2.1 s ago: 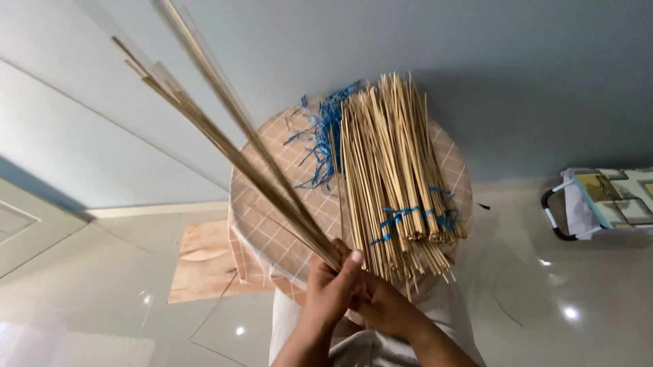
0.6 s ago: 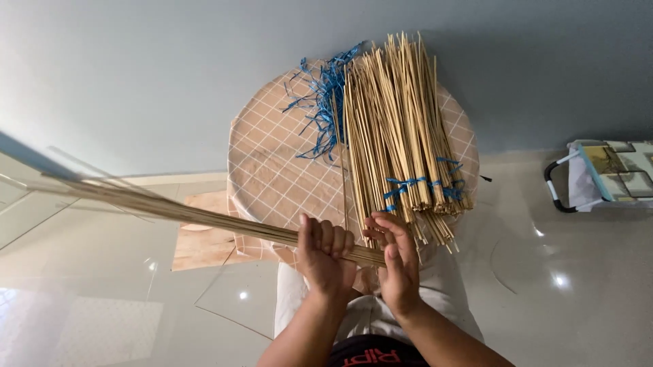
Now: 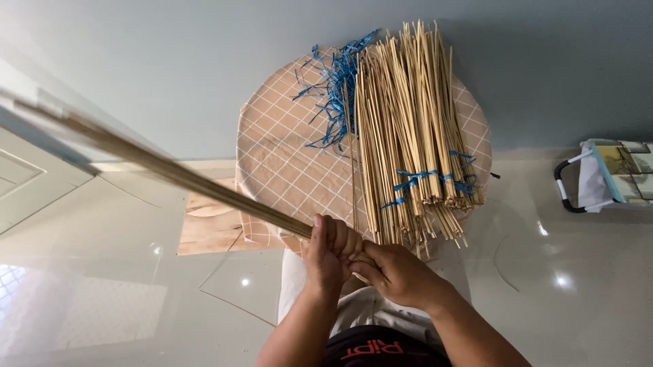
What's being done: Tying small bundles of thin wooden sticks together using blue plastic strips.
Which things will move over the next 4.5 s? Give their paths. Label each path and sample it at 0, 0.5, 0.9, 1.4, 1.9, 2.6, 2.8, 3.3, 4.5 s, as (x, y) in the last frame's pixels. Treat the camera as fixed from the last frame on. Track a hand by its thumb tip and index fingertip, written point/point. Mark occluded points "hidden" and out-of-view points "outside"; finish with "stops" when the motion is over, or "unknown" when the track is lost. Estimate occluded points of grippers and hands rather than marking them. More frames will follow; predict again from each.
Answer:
bundle of thin wooden sticks: (209, 190) (217, 170) (234, 227) (249, 263) (246, 244) stops
blue plastic strip: hidden hidden hidden hidden hidden hidden hidden (332, 141) (386, 87)
left hand: (315, 218)/(327, 247) (322, 222)/(328, 232) (376, 251)/(363, 220) (336, 238)/(334, 240) (323, 202)/(315, 209) (324, 202)/(315, 209) (322, 203)/(315, 210) (324, 204)/(314, 211) (322, 198)/(312, 204)
right hand: (355, 269)/(360, 271) (353, 272)/(359, 274) (371, 255)/(373, 264) (367, 226)/(357, 218) (345, 132)/(342, 136) (343, 139)/(339, 136) (340, 147)/(340, 145) (338, 139)/(340, 140) (426, 57)/(422, 59)

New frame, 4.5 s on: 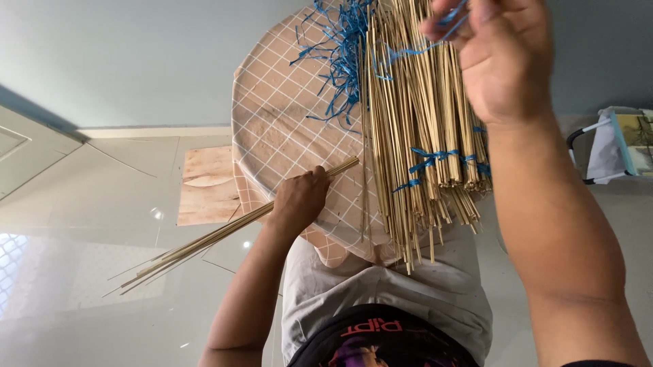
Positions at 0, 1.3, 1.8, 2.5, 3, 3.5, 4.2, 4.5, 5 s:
bundle of thin wooden sticks: (247, 219) (253, 216) (252, 215) (319, 219) (348, 241) (329, 240) (298, 259) (289, 264) (265, 272)
blue plastic strip: hidden (302, 44) (315, 28) (440, 141) (418, 232) (422, 228) (424, 269) (415, 245) (406, 233)
left hand: (328, 176)/(316, 182) (333, 180)/(321, 187) (335, 180)/(322, 186) (403, 213)/(396, 203) (415, 240)/(437, 204) (402, 224)/(420, 193) (411, 270)/(420, 246) (399, 256)/(403, 231) (383, 239)/(385, 215)
right hand: (475, 9)/(468, 11) (308, 48)/(313, 52) (307, 32)/(308, 31) (425, 169)/(422, 164) (415, 229)/(414, 225) (408, 231)/(404, 239) (426, 248)/(423, 247) (411, 228)/(408, 227) (403, 254)/(391, 239)

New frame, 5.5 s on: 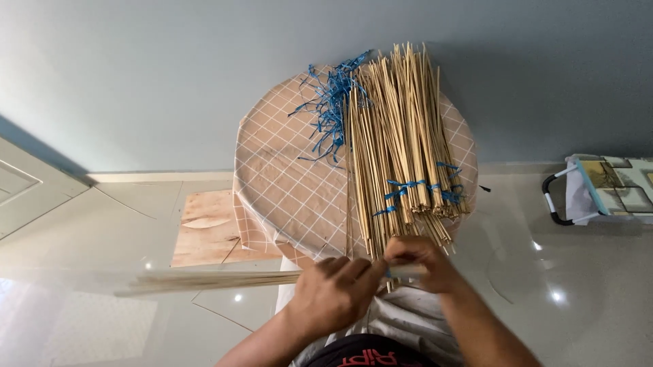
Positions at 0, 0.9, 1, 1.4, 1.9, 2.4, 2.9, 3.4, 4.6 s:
bundle of thin wooden sticks: (281, 277) (331, 165) (349, 163) (364, 172) (363, 178) (359, 190) (360, 186) (363, 187) (372, 189)
blue plastic strip: (392, 272) (405, 264) (404, 260) (399, 251) (394, 233) (381, 235) (386, 231) (387, 241) (392, 256)
left hand: (381, 272)/(382, 258) (400, 254)/(409, 247) (405, 245)/(414, 244) (398, 255)/(405, 235) (386, 243)/(388, 237) (380, 240)/(378, 234) (384, 241)/(387, 238) (385, 242)/(387, 235) (379, 252)/(384, 253)
right hand: (386, 272)/(392, 271) (406, 264)/(399, 261) (405, 262)/(400, 257) (405, 255)/(402, 247) (404, 256)/(390, 241) (387, 246)/(388, 236) (387, 243)/(386, 234) (391, 239)/(387, 234) (395, 258)/(389, 254)

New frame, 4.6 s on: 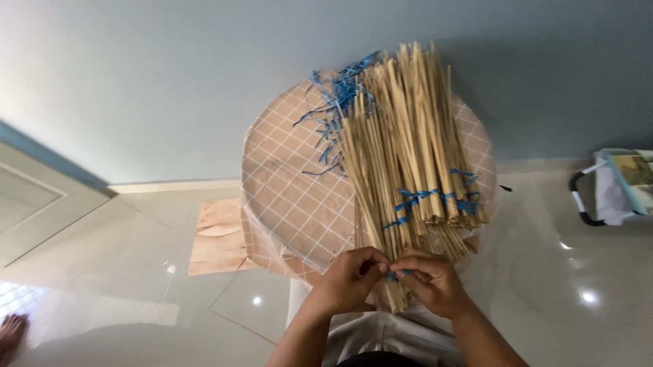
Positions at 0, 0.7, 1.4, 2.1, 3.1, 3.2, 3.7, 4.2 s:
bundle of thin wooden sticks: (369, 204) (370, 209) (361, 206) (360, 204) (357, 205) (357, 205) (366, 195) (436, 98)
blue plastic strip: (394, 274) (390, 271) (382, 268) (386, 265) (384, 265) (384, 264) (422, 303) (446, 170)
left hand: (380, 270)/(386, 272) (385, 276)/(394, 267) (379, 264)/(376, 254) (364, 258)/(370, 253) (363, 247)/(368, 257) (362, 247)/(366, 258) (337, 243)/(338, 247) (372, 227)/(357, 220)
right hand: (398, 275)/(391, 272) (397, 280)/(389, 265) (393, 271)/(384, 269) (404, 267)/(397, 266) (403, 267)/(401, 265) (405, 268)/(402, 266) (437, 340)/(437, 298) (446, 177)/(442, 164)

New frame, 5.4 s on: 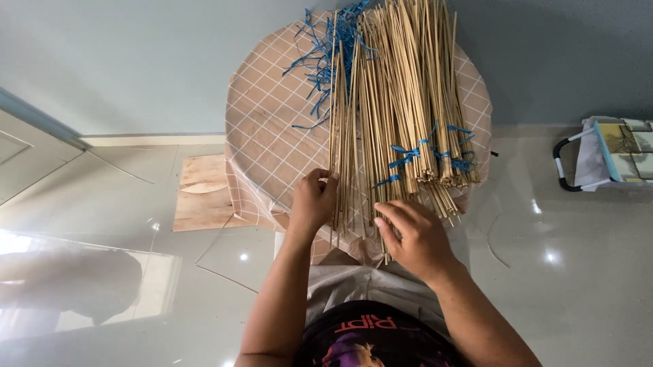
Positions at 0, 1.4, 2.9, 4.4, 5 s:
small bunch of loose wooden sticks: (341, 138) (355, 92) (475, 119) (420, 117) (391, 133)
left hand: (335, 179)/(333, 180) (343, 187)/(352, 180) (351, 201)/(337, 200) (390, 212)/(393, 211) (338, 197)/(334, 198)
right hand: (381, 219)/(376, 208) (370, 221)/(367, 203) (417, 204)/(414, 194) (382, 213)/(370, 227) (392, 216)/(384, 218)

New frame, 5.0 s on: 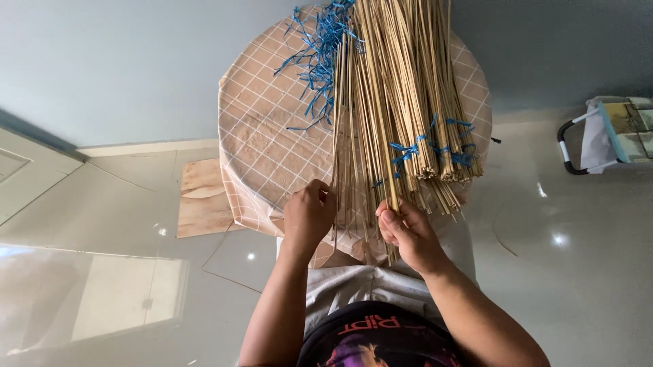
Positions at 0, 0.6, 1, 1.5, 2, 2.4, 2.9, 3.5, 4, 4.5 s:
small bunch of loose wooden sticks: (380, 127) (399, 76) (403, 69) (431, 80) (447, 83) (438, 85) (505, 97) (462, 60) (453, 63) (492, 103)
left hand: (331, 195)/(327, 196) (289, 193)/(293, 187) (364, 219)/(365, 206) (328, 194)/(324, 192) (319, 188)/(323, 187) (343, 203)/(350, 200) (353, 196)/(351, 192) (319, 196)/(318, 189) (314, 185)/(314, 179) (333, 190)/(331, 188)
right hand: (385, 212)/(378, 214) (392, 200)/(381, 201) (376, 179)/(368, 198) (390, 175)/(382, 196) (396, 177)/(384, 196) (379, 189)/(365, 186) (409, 173)/(394, 184) (406, 161)/(402, 190) (398, 171)/(394, 196) (403, 162)/(383, 173)

